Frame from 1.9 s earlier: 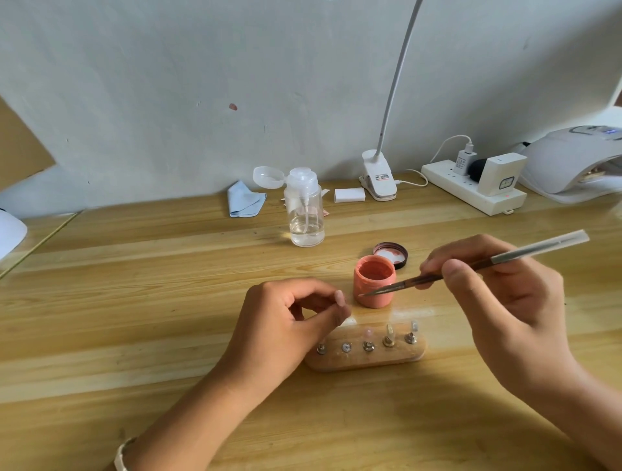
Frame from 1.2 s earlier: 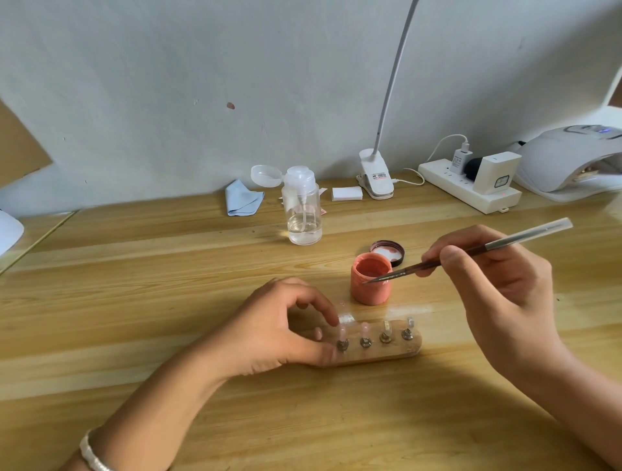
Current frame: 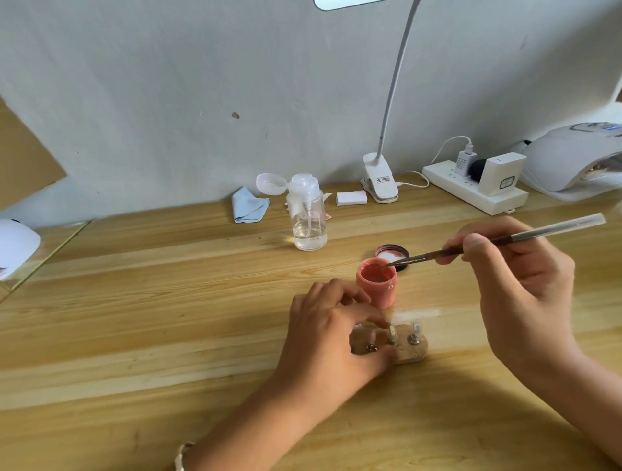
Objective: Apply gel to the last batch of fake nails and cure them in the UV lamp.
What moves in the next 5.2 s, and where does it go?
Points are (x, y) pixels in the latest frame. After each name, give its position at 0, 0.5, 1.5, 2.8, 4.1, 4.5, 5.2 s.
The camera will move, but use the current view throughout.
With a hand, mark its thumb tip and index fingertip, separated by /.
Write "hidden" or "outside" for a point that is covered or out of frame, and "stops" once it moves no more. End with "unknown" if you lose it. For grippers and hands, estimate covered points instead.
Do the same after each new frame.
thin nail gel brush: (494, 243) (447, 237) (452, 235) (446, 253) (459, 252) stops
fake nail on metal holder: (392, 336) (360, 309) (340, 283) (356, 292) (355, 290) (355, 291) (357, 296)
left hand: (405, 352)/(394, 324) (368, 313)/(366, 313) (341, 292)/(345, 284) (356, 301)/(358, 291) stops
right hand: (467, 235)/(455, 244) (420, 237)/(419, 249) (429, 235)/(421, 247) (440, 249)/(422, 256) (448, 248)/(432, 255) stops

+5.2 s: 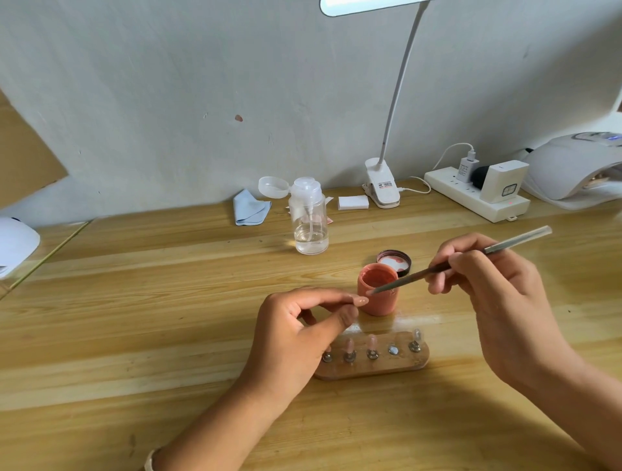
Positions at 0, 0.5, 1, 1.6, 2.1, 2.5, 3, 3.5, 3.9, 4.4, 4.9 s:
thin nail gel brush: (459, 261) (458, 262) (455, 267) (460, 264) (465, 263) (454, 266) (454, 266) (457, 265) (467, 261) stops
fake nail on metal holder: (360, 302) (361, 304) (360, 302) (359, 300) (357, 295) (358, 295) (355, 295) (352, 292) (350, 295) (349, 297) (347, 303)
left hand: (359, 310)/(361, 293) (359, 310)/(361, 292) (357, 311)/(359, 295) (358, 310)/(358, 296) (358, 307)/(358, 295) (358, 307)/(358, 298) (357, 307)/(357, 297) (355, 302)/(355, 290) (353, 303)/(355, 294) stops
right hand: (450, 257)/(436, 263) (443, 255)/(432, 268) (442, 266)/(425, 271) (448, 262)/(432, 268) (449, 261)/(433, 266) (435, 265)/(421, 269) (443, 263)/(426, 272) (442, 262)/(428, 268) (456, 257)/(436, 263) stops

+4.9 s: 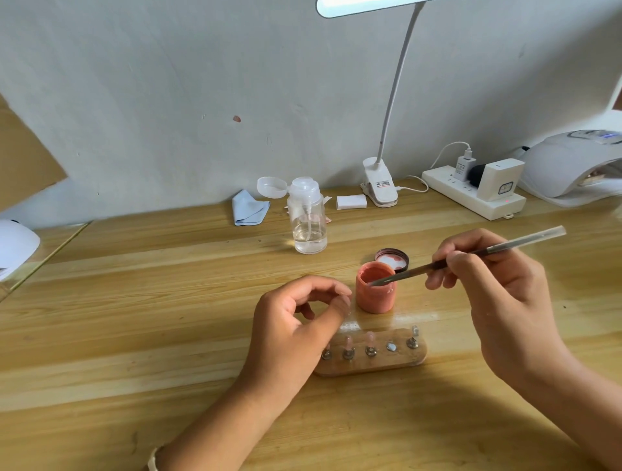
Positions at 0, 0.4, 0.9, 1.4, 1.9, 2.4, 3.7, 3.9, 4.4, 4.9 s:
thin nail gel brush: (466, 257) (488, 244) (489, 243) (505, 237) (510, 235) (515, 231) (464, 242) stops
fake nail on metal holder: (345, 301) (409, 339) (395, 339) stops
fake nail on metal holder: (413, 339) (413, 339) (413, 339) (413, 339) (413, 339) (424, 341) (372, 283) (371, 284) (368, 282) (367, 279)
left hand: (348, 299)/(352, 297) (413, 346)/(410, 339) (402, 347)/(395, 342) (294, 269)/(316, 270) (419, 358)/(397, 319) (424, 348)/(422, 338) (378, 294)/(374, 282) (378, 292)/(373, 282) (378, 292)/(373, 282) (373, 288)/(373, 276)
right hand: (450, 256)/(436, 263) (471, 237)/(461, 242) (469, 238)/(459, 241) (484, 232)/(478, 232) (492, 232)/(484, 230) (498, 229)/(491, 225) (466, 235)/(444, 248) (463, 238)/(442, 250) (460, 236)/(439, 250) (464, 231)/(450, 246)

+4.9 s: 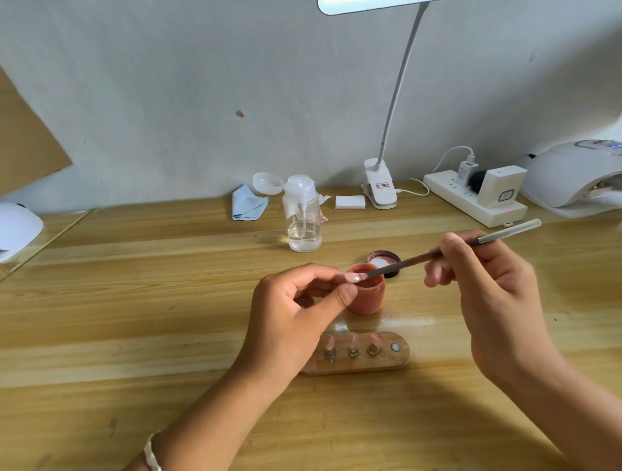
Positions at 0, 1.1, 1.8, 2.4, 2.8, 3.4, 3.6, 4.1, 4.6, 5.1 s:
thin nail gel brush: (450, 250) (440, 237) (435, 246) (435, 248) (443, 247) (433, 251) (442, 250) (431, 253) (434, 253) (444, 251)
fake nail on metal holder: (352, 280) (331, 265) (350, 277) (349, 277) (349, 277) (351, 280) stops
left hand: (356, 289)/(357, 277) (335, 274)/(334, 270) (357, 292)/(355, 287) (360, 293)/(355, 287) (357, 291)/(353, 286) (359, 297)/(357, 289) stops
right hand: (450, 236)/(436, 250) (434, 225)/(428, 246) (438, 237)/(422, 257) (436, 238)/(420, 258) (447, 233)/(428, 251) (433, 240)/(421, 266) (443, 234)/(429, 253) (430, 240)/(418, 275) (437, 239)/(422, 273) (448, 236)/(431, 253)

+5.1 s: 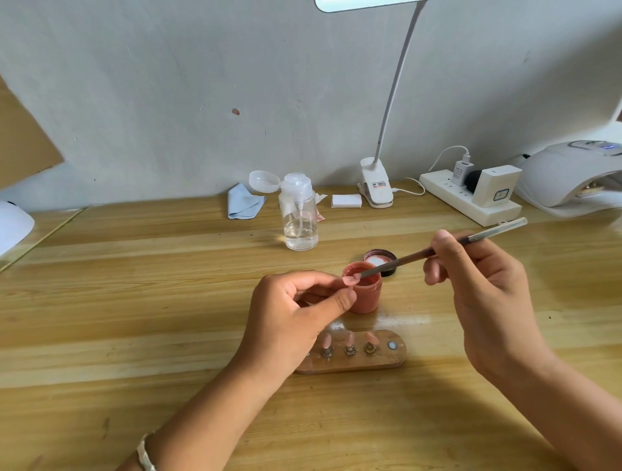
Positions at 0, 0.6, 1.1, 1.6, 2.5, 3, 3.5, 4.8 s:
right hand: (445, 234)/(428, 251) (435, 238)/(420, 261) (446, 235)/(428, 251) (431, 238)/(417, 269) (441, 232)/(432, 254) (441, 232)/(435, 249) (442, 238)/(427, 260) (442, 232)/(434, 257)

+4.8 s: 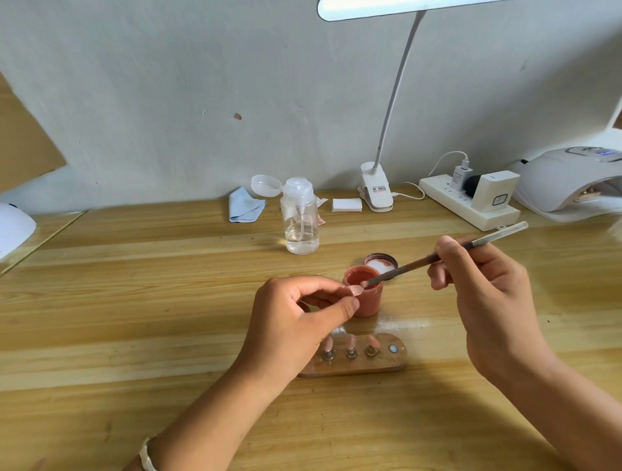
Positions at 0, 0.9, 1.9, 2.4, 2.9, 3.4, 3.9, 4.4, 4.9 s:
right hand: (442, 237)/(435, 261) (444, 240)/(429, 260) (431, 244)/(424, 269) (435, 242)/(430, 269) (431, 243)/(426, 267) (443, 238)/(437, 260) (444, 237)/(436, 259) (444, 241)/(429, 258) (450, 234)/(438, 256)

